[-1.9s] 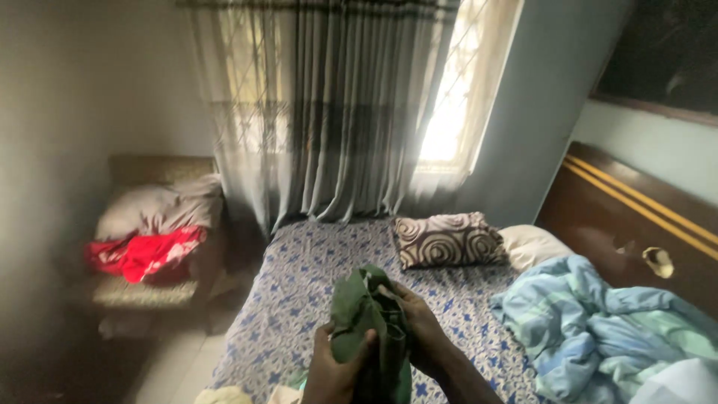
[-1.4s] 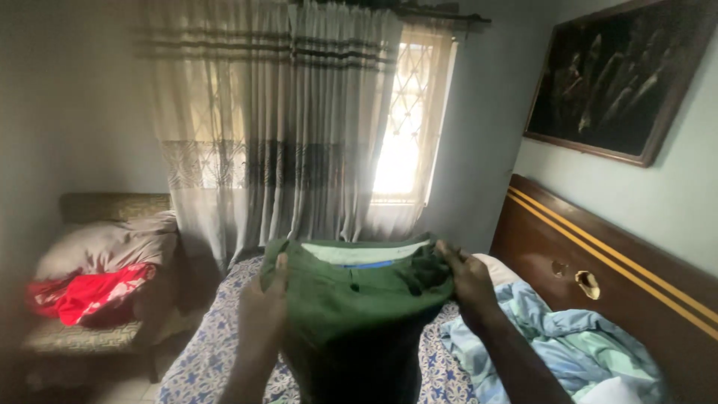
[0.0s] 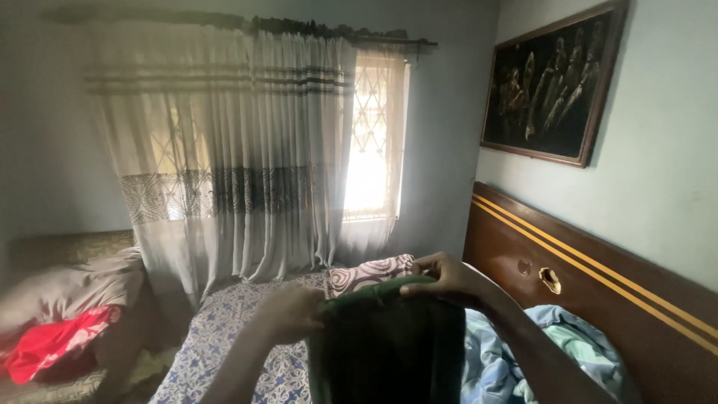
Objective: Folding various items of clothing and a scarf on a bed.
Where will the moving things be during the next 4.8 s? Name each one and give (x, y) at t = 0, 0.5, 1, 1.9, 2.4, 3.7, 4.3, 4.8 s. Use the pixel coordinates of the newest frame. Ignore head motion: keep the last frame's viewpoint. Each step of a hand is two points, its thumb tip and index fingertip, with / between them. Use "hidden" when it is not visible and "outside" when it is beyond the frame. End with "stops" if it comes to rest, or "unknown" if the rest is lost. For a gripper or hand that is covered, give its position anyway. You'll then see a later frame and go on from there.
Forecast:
green trousers: (385, 346) (378, 357) (358, 362) (368, 355) (375, 358) (376, 368) (373, 370) (351, 322)
left hand: (330, 325)/(321, 317) (381, 323)/(375, 295) (329, 289)/(331, 270) (314, 306)/(310, 316) (315, 316)/(304, 316) (354, 327)/(333, 311) (357, 324)/(351, 286) (309, 228)/(312, 228)
right hand: (405, 289)/(428, 287) (370, 305)/(372, 304) (374, 337)/(384, 347) (401, 304)/(398, 306) (405, 305)/(413, 307) (372, 321)/(369, 316) (381, 313)/(384, 293) (420, 261)/(419, 252)

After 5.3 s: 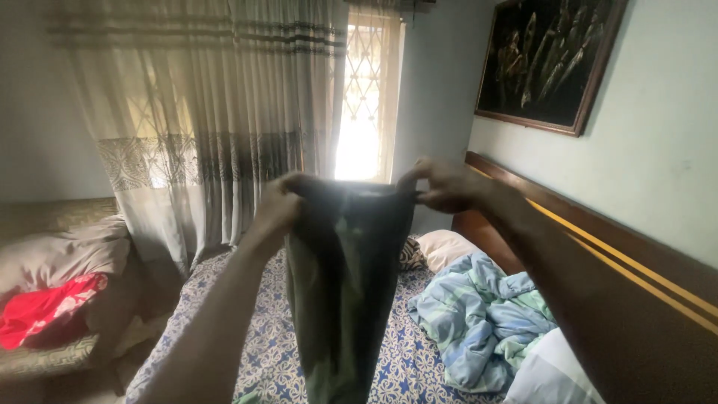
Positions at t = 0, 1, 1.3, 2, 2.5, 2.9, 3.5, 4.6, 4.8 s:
green trousers: (346, 286) (344, 309) (353, 323) (348, 331) (358, 313) (378, 288) (403, 308) (358, 387) (354, 392)
left hand: (304, 199)/(317, 180) (346, 234)/(329, 234) (364, 275)/(362, 259) (363, 277)/(351, 259) (320, 245)/(311, 219) (314, 207)/(314, 192) (348, 226)/(350, 230) (329, 373)/(325, 381) (327, 368)/(322, 367)
right hand: (404, 202)/(402, 200) (372, 241)/(371, 222) (367, 253)/(367, 218) (369, 268)/(368, 235) (407, 231)/(406, 211) (433, 187)/(437, 170) (474, 196)/(465, 177) (383, 351)/(384, 343) (372, 350)/(374, 345)

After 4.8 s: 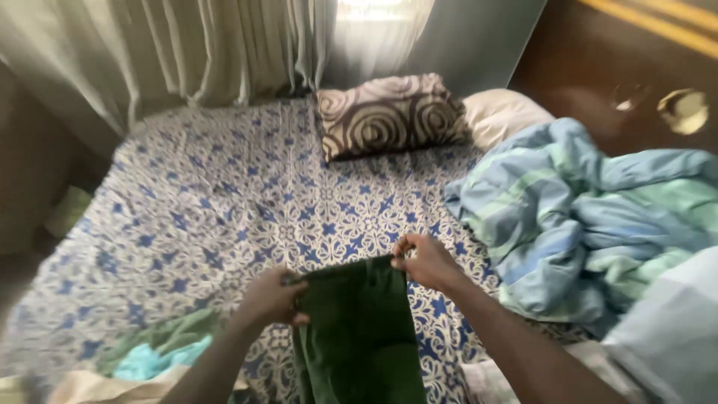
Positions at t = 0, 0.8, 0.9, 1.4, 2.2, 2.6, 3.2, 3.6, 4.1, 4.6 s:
green trousers: (357, 337) (346, 294) (348, 293) (347, 299) (351, 328) (353, 340) (361, 376) outside outside outside
left hand: (310, 294)/(303, 289) (326, 243)/(319, 224) (326, 239)/(318, 220) (319, 254)/(305, 243) (303, 299)/(300, 305) (334, 338)/(306, 333) outside outside outside outside
right hand: (391, 268)/(396, 260) (343, 242)/(340, 223) (342, 239)/(343, 221) (352, 250)/(365, 232) (380, 296)/(389, 305) (381, 345)/(396, 345) outside outside outside outside

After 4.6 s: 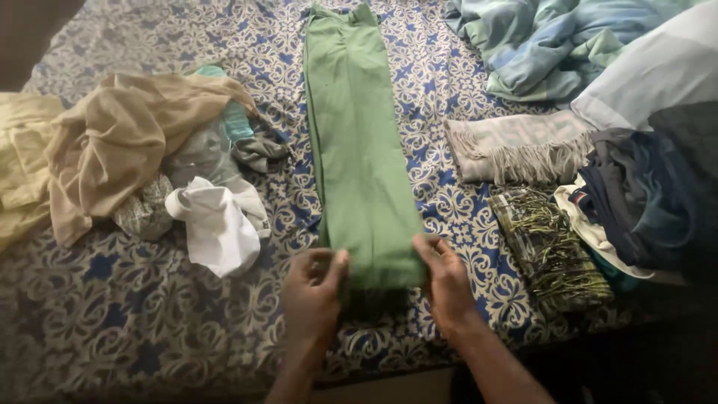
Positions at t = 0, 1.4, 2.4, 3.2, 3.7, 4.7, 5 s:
green trousers: (359, 155) (359, 165) (357, 154) (350, 112) stops
left hand: (351, 269)/(334, 272) (351, 296)/(328, 267) (334, 269)/(344, 255) (336, 149)/(319, 144) (351, 157)/(351, 129) (345, 184)/(344, 158) (327, 205)/(324, 181)
right hand: (413, 247)/(411, 253) (394, 278)/(402, 279) (418, 243)/(397, 237) (382, 157)/(394, 158) (358, 165)/(358, 144) (373, 186)/(371, 161) (384, 212)/(374, 184)

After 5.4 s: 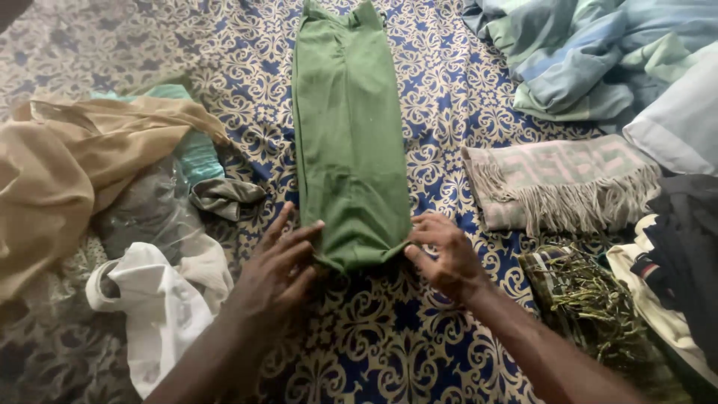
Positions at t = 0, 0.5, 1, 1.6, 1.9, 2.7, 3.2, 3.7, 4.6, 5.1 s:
green trousers: (351, 140) (353, 127) (356, 102) (357, 104) (357, 108) (354, 96) (362, 161) (369, 124) (365, 129) (359, 131)
left hand: (311, 269)/(313, 251) (322, 189)/(322, 200) (347, 147)/(330, 107) (357, 140)/(364, 111) (357, 139)/(356, 107) (325, 178)/(332, 164) (329, 238)/(329, 198) (343, 118)/(335, 99) (364, 115)/(367, 89) (364, 115)/(365, 86)
right hand: (407, 251)/(405, 242) (422, 184)/(414, 184) (400, 101)/(409, 114) (365, 144)/(370, 119) (365, 147)/(370, 122) (396, 181)/(388, 168) (397, 222)/(407, 226) (395, 136)/(406, 110) (369, 123)/(384, 96) (372, 140)/(404, 142)

